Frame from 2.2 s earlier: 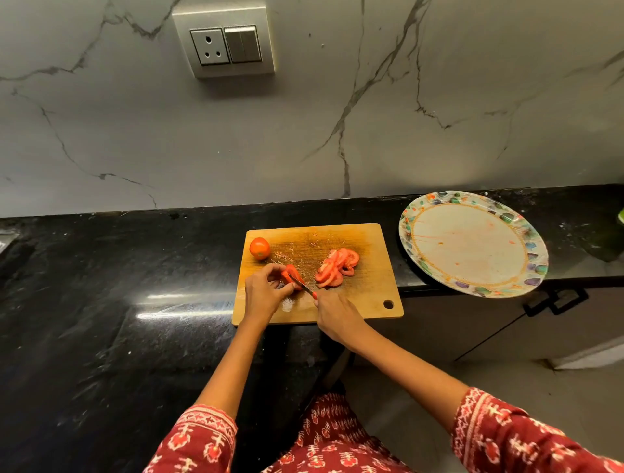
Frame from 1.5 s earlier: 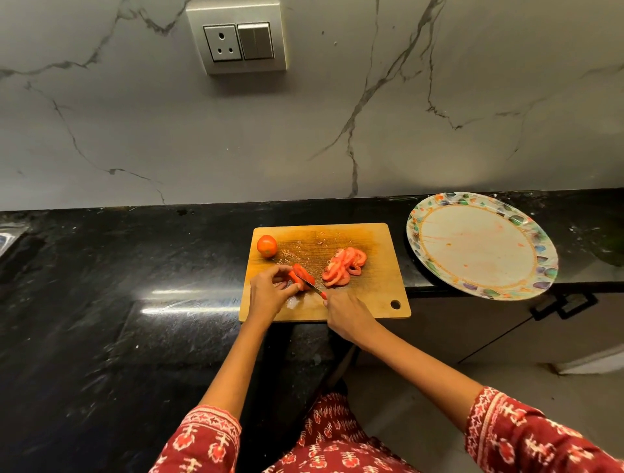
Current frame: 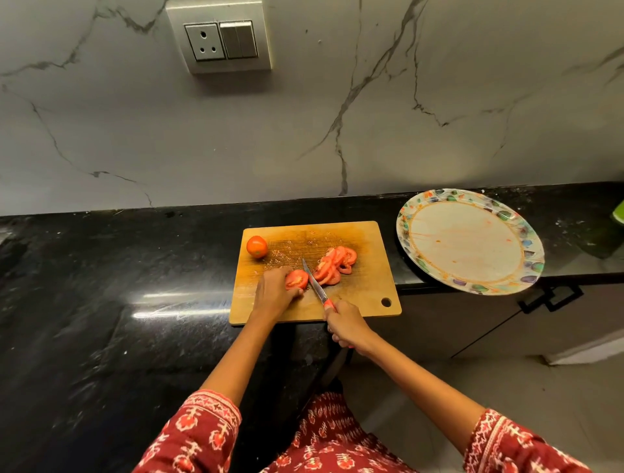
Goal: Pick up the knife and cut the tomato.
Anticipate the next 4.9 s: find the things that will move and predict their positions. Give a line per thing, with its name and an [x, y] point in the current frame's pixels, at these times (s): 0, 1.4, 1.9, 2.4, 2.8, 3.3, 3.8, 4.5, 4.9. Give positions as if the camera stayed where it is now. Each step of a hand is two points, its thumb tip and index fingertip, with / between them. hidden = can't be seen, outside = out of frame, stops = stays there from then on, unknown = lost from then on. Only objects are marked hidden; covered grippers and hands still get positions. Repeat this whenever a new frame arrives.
small knife with red handle: [318, 287] [314, 284] [311, 277] [310, 280] [310, 284] [309, 285] [307, 288] stops
left hand: [304, 289]/[293, 270] [301, 290]/[297, 288] [300, 287]/[292, 293] [301, 289]/[293, 293] [302, 290]/[291, 291] [291, 296]/[290, 292] [289, 294]/[288, 296] [282, 294]/[284, 289] [286, 296]/[287, 286]
right hand: [327, 301]/[324, 316] [316, 295]/[313, 307] [314, 289]/[310, 301] [313, 290]/[312, 303] [313, 294]/[313, 308] [313, 295]/[312, 307] [310, 298]/[308, 308] [311, 306]/[310, 315] [310, 304]/[310, 315]

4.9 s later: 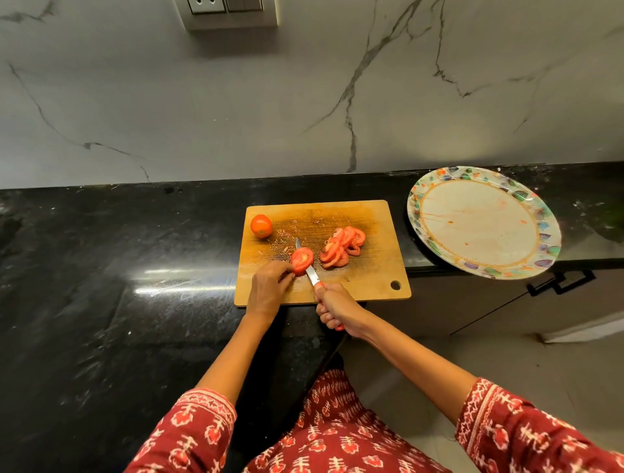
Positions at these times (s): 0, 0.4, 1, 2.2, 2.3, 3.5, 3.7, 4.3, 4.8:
small knife with red handle: [312, 274] [312, 277] [308, 277] [306, 280] [306, 281] [319, 261] [317, 258] [311, 269] [305, 273]
partly sliced tomato piece: [301, 259] [301, 261] [300, 259] [302, 256] [302, 256] [294, 250] [296, 247] [295, 248] [287, 249]
left hand: [293, 278]/[293, 268] [293, 278]/[292, 273] [292, 277]/[293, 269] [305, 255]/[298, 257] [303, 254]/[297, 255] [291, 232]/[294, 234] [289, 238]/[290, 241] [288, 255]/[286, 255] [277, 261]/[283, 257]
right hand: [318, 287]/[318, 298] [316, 287]/[316, 299] [312, 284]/[311, 297] [310, 291]/[309, 300] [310, 291]/[307, 301] [327, 269]/[330, 283] [326, 268]/[330, 280] [319, 278]/[319, 286] [316, 285]/[315, 287]

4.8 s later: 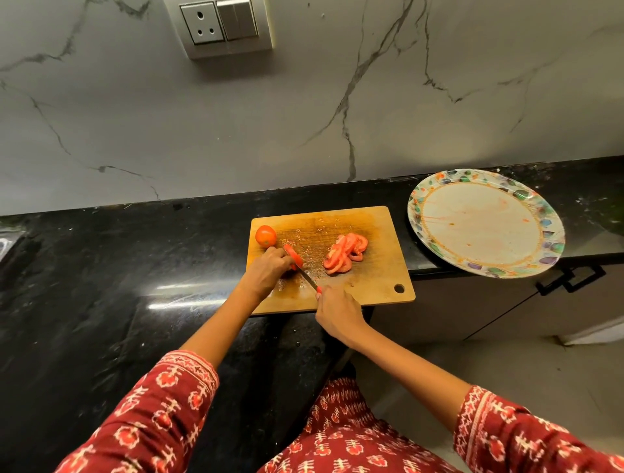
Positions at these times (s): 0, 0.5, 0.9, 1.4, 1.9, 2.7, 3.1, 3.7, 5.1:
small knife with red handle: [309, 280] [310, 277] [308, 273] [306, 274] [302, 268] [307, 271] [306, 269] [312, 275] [325, 284]
left hand: [283, 270]/[287, 265] [279, 273]/[289, 262] [273, 267]/[275, 253] [287, 259]/[282, 259] [297, 258]/[284, 251] [276, 250]/[272, 253] [288, 263]/[282, 252] [289, 263]/[286, 258] [298, 271]/[298, 268]
right hand: [320, 291]/[320, 294] [322, 288]/[322, 289] [321, 287]/[322, 290] [320, 287]/[319, 291] [314, 293]/[311, 289] [325, 288]/[320, 283] [324, 286]/[321, 288] [327, 292]/[327, 287] [350, 304]/[348, 301]

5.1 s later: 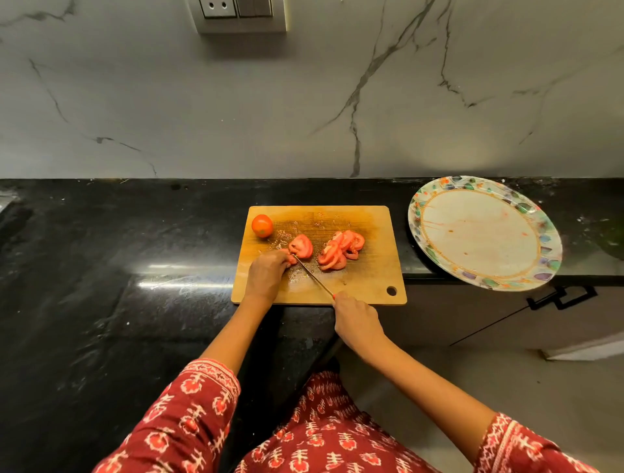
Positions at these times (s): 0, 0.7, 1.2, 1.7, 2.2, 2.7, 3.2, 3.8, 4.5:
small knife with red handle: [317, 280] [329, 245] [364, 223] [368, 224] [353, 220] [347, 226] [323, 247] [329, 243] [319, 259]
partly sliced tomato piece: [291, 257] [288, 265] [305, 248] [320, 249] [301, 247] [302, 252] [286, 274] [288, 253] [298, 260]
left hand: [291, 264]/[292, 261] [278, 272]/[278, 266] [318, 231]/[324, 228] [329, 249]/[330, 239] [309, 254]/[298, 225] [305, 261]/[297, 238] [277, 270]/[281, 262] [299, 265]/[285, 237] [286, 253]/[291, 248]
right hand: [341, 302]/[338, 299] [339, 264]/[340, 270] [370, 243]/[368, 256] [375, 242]/[371, 253] [358, 240]/[354, 251] [353, 247]/[351, 258] [331, 268]/[332, 281] [337, 265]/[335, 278] [330, 277]/[333, 290]

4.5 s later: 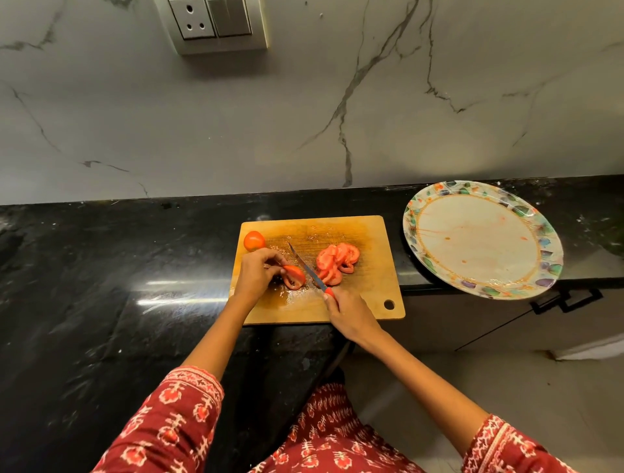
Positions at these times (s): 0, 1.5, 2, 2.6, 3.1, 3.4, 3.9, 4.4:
small knife with red handle: [313, 275] [371, 249] [368, 264] [371, 247] [330, 231] [323, 238] [314, 246] [297, 246]
partly sliced tomato piece: [293, 277] [310, 264] hidden hidden hidden hidden hidden hidden
small round tomato: [253, 241] [253, 241] [253, 241] [253, 241] [255, 241] [257, 243] [294, 263] [295, 260]
pile of tomato slices: [336, 262] [336, 262] [340, 256] [351, 244] stops
left hand: [279, 270]/[284, 264] [312, 257]/[305, 232] [334, 274]/[325, 261] [317, 268]/[309, 242] [255, 254]/[259, 231] [270, 255]/[263, 236] [301, 276]/[299, 255] [302, 270]/[294, 250]
right hand: [325, 293]/[329, 307] [375, 265]/[375, 273] [374, 278]/[376, 279] [380, 265]/[381, 266] [337, 252]/[339, 249] [329, 257]/[330, 267] [321, 272]/[319, 281] [308, 268]/[309, 274]

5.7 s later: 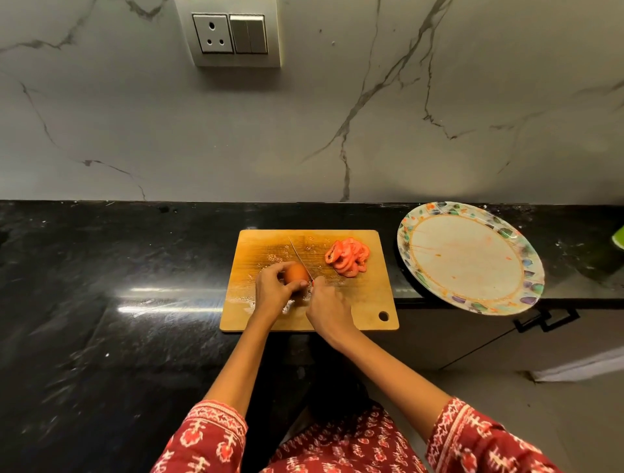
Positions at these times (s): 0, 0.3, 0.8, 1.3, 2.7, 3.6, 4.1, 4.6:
small knife with red handle: [306, 269] [306, 271] [309, 282] [319, 295] [305, 268] [311, 293] [317, 293] [314, 285]
right hand: [317, 294]/[316, 285] [318, 297]/[316, 290] [320, 298]/[317, 291] [329, 316]/[329, 307] [315, 295]/[315, 279] [322, 303]/[320, 300] [340, 321]/[336, 299] [323, 301]/[323, 304]

